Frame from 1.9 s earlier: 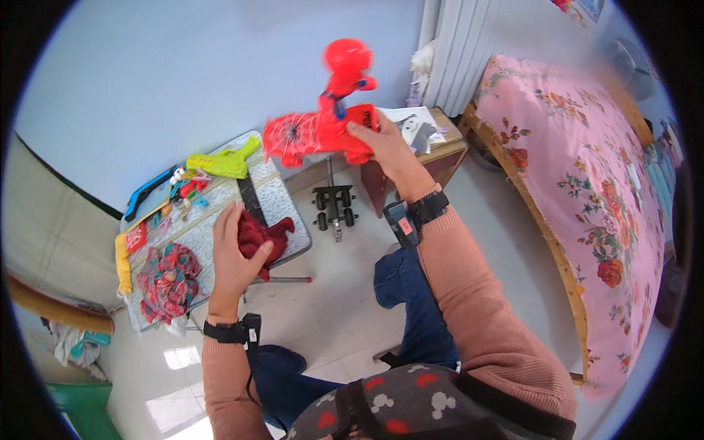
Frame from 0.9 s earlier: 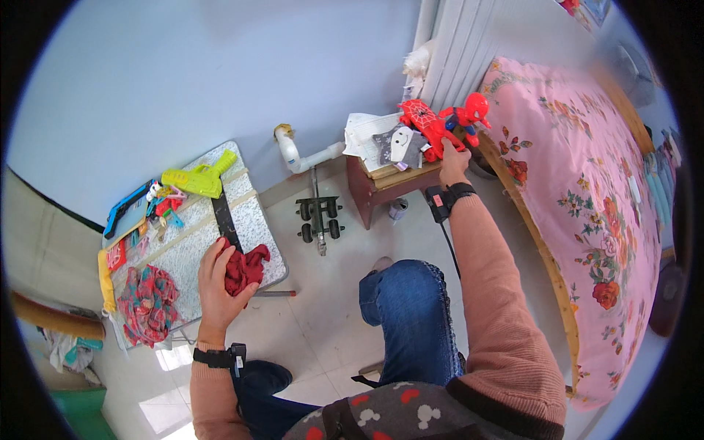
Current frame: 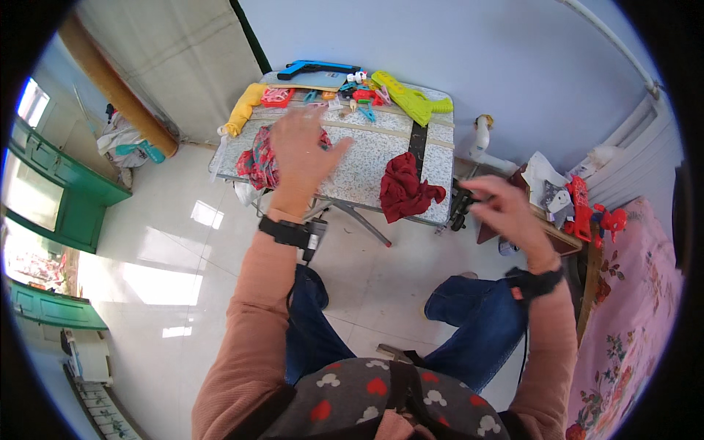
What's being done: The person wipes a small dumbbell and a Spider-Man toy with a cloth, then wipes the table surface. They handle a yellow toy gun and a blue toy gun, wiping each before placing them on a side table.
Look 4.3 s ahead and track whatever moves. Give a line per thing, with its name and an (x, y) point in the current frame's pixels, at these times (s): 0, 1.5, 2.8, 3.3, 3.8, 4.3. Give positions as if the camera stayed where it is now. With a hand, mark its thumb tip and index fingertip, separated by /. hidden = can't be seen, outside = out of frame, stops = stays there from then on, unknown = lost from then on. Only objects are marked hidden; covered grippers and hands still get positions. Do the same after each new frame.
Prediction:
dark red cloth: (406, 187) (428, 170) (454, 162) (431, 134) (298, 115) (293, 144)
pink floral cloth: (269, 157) (312, 154) (386, 166) (376, 169) stops
left hand: (349, 144)/(324, 107) (311, 157)/(308, 138) (387, 175)/(399, 150) (422, 172)/(415, 110) (298, 133)/(281, 103) (299, 159)/(288, 131)
right hand: (476, 211)/(469, 183) (451, 184)/(436, 165) (470, 165)/(461, 146) (437, 130)/(437, 107) (393, 153)/(385, 136) (386, 348)/(385, 343)

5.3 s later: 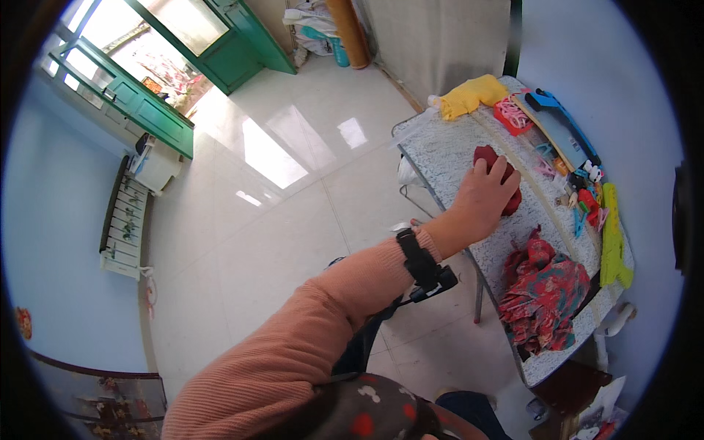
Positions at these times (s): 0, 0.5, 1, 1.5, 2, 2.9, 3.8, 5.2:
dark red cloth: (498, 180) (498, 184) (498, 184) (505, 185) (456, 168) (523, 194) (480, 208) (479, 192)
pink floral cloth: (543, 295) (543, 295) (543, 295) (543, 295) (543, 295) (552, 291) (575, 307) (616, 324)
left hand: (493, 206)/(515, 175) (486, 207)/(515, 186) (486, 210)/(513, 192) (504, 210)/(519, 199) (453, 188)/(467, 177) (513, 200)/(532, 182) (463, 218)/(487, 209) (464, 204)/(484, 192)
right hand: (420, 365)/(422, 363) (479, 358)/(479, 357) (420, 340)/(418, 340) (402, 330)/(400, 332) (424, 339)/(427, 339) (520, 286)/(539, 264) (581, 294)/(605, 291) (629, 329)/(636, 337)

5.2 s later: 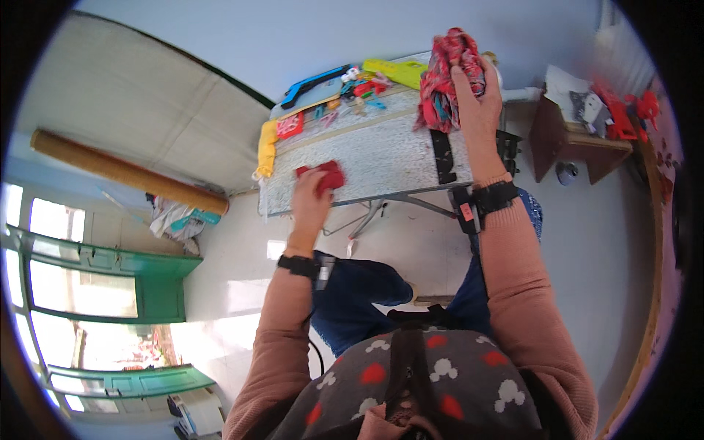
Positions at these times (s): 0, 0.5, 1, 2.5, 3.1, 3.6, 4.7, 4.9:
dark red cloth: (323, 177) (306, 172) (276, 198) (337, 177) (273, 215) (342, 198) (426, 208) (448, 201)
pink floral cloth: (451, 81) (423, 121) (422, 119) (426, 118) (426, 121) (424, 121) (410, 113) (463, 89)
left hand: (327, 191)/(325, 173) (309, 188)/(306, 170) (280, 213)/(275, 197) (348, 193)/(348, 169) (270, 216)/(263, 209) (348, 202)/(337, 195) (406, 195)/(409, 188) (436, 191)/(444, 186)
right hand: (455, 67)/(474, 56) (407, 136)/(407, 107) (408, 136)/(407, 107) (408, 133)/(405, 108) (410, 130)/(405, 104) (408, 136)/(402, 104) (421, 114)/(407, 90) (467, 74)/(479, 48)

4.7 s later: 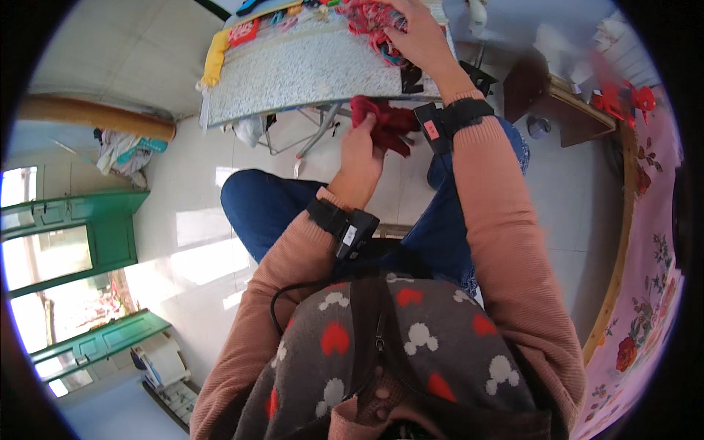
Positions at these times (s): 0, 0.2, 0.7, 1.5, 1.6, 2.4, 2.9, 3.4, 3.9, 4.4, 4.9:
dark red cloth: (385, 122) (411, 118) (355, 80) (421, 60) (405, 61) (325, 59) (226, 52) (210, 70) (236, 23) (209, 26) (231, 71)
pink floral cloth: (380, 22) (444, 11) (467, 0) outside outside (417, 37) stops
left hand: (363, 106)/(368, 99) (398, 106)/(407, 102) (347, 76)/(349, 60) (406, 82)/(421, 66) (387, 82)/(401, 64) (323, 65)/(313, 38) (239, 80)/(225, 67) (240, 82)/(233, 74) (247, 78)/(227, 70) (248, 79)/(230, 71) (233, 85)/(221, 71)
right hand: (392, 24)/outside outside outside outside (438, 3)/outside (337, 72)/(325, 40) (243, 49)/(227, 37) (221, 62)/(205, 68) (238, 12)/(233, 7) (214, 19)/(206, 15) (255, 65)/(234, 63)

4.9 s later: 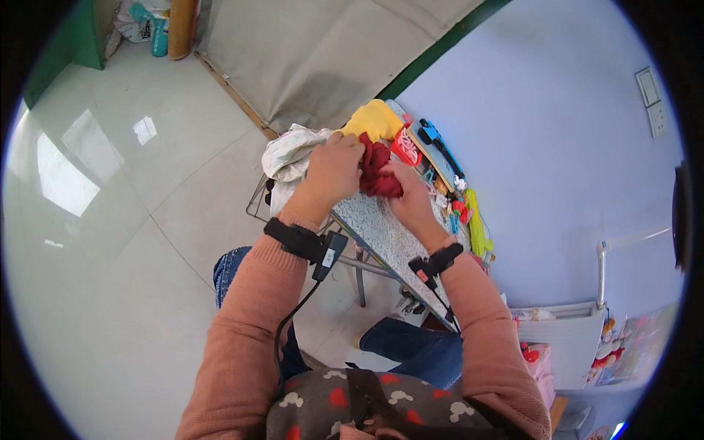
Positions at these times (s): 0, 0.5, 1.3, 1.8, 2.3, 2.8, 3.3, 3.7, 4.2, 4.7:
dark red cloth: (377, 170) (362, 206) (396, 220) (411, 242) (418, 255) (418, 255) (418, 255) (418, 255) (413, 247) (490, 216)
yellow-green toy gun: (477, 229) (477, 229) (477, 229) (477, 229) (480, 225) (471, 221) (511, 203) (430, 207) (386, 172) (379, 189)
left hand: (355, 174)/(361, 147) (312, 155)/(314, 148) (305, 154)/(306, 148) (345, 142)/(349, 133) (381, 185)/(384, 179) (395, 188)/(398, 181) (410, 189)/(412, 177) (419, 151)/(414, 153) (369, 111)/(362, 122) (376, 129)/(363, 141)
right hand: (390, 191)/(387, 169) (366, 235)/(359, 206) (407, 246)/(405, 224) (402, 271)/(410, 246) (474, 246)/(483, 228) (474, 247)/(479, 235) (518, 232)/(521, 218) (457, 231)/(447, 214) (414, 274)/(412, 252) (494, 217)/(498, 204)

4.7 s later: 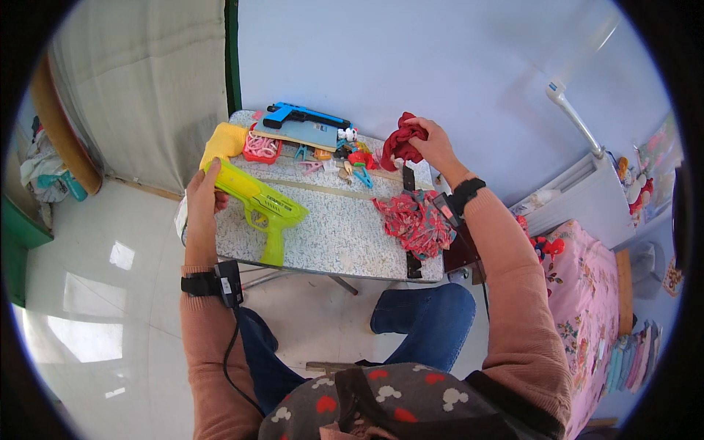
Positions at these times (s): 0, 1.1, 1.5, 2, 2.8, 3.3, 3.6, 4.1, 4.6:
dark red cloth: (404, 142) (413, 167) (411, 171) (422, 170) (392, 146) (412, 159) (399, 170) (386, 160) (398, 166)
yellow-green toy gun: (260, 201) (266, 203) (265, 203) (268, 206) (273, 207) stops
left hand: (214, 160)/(219, 173) (221, 163)/(226, 177) (223, 163)/(227, 178) (227, 168)/(228, 173) (232, 169)/(229, 175) (233, 169)/(231, 175) stops
right hand: (408, 140)/(404, 124) (423, 173)/(412, 156) (421, 177)/(411, 164) (430, 181)/(426, 168) (401, 153)/(400, 139) (424, 165)/(424, 157) (406, 178)/(402, 169) (395, 162)/(388, 150) (410, 183)/(401, 170)

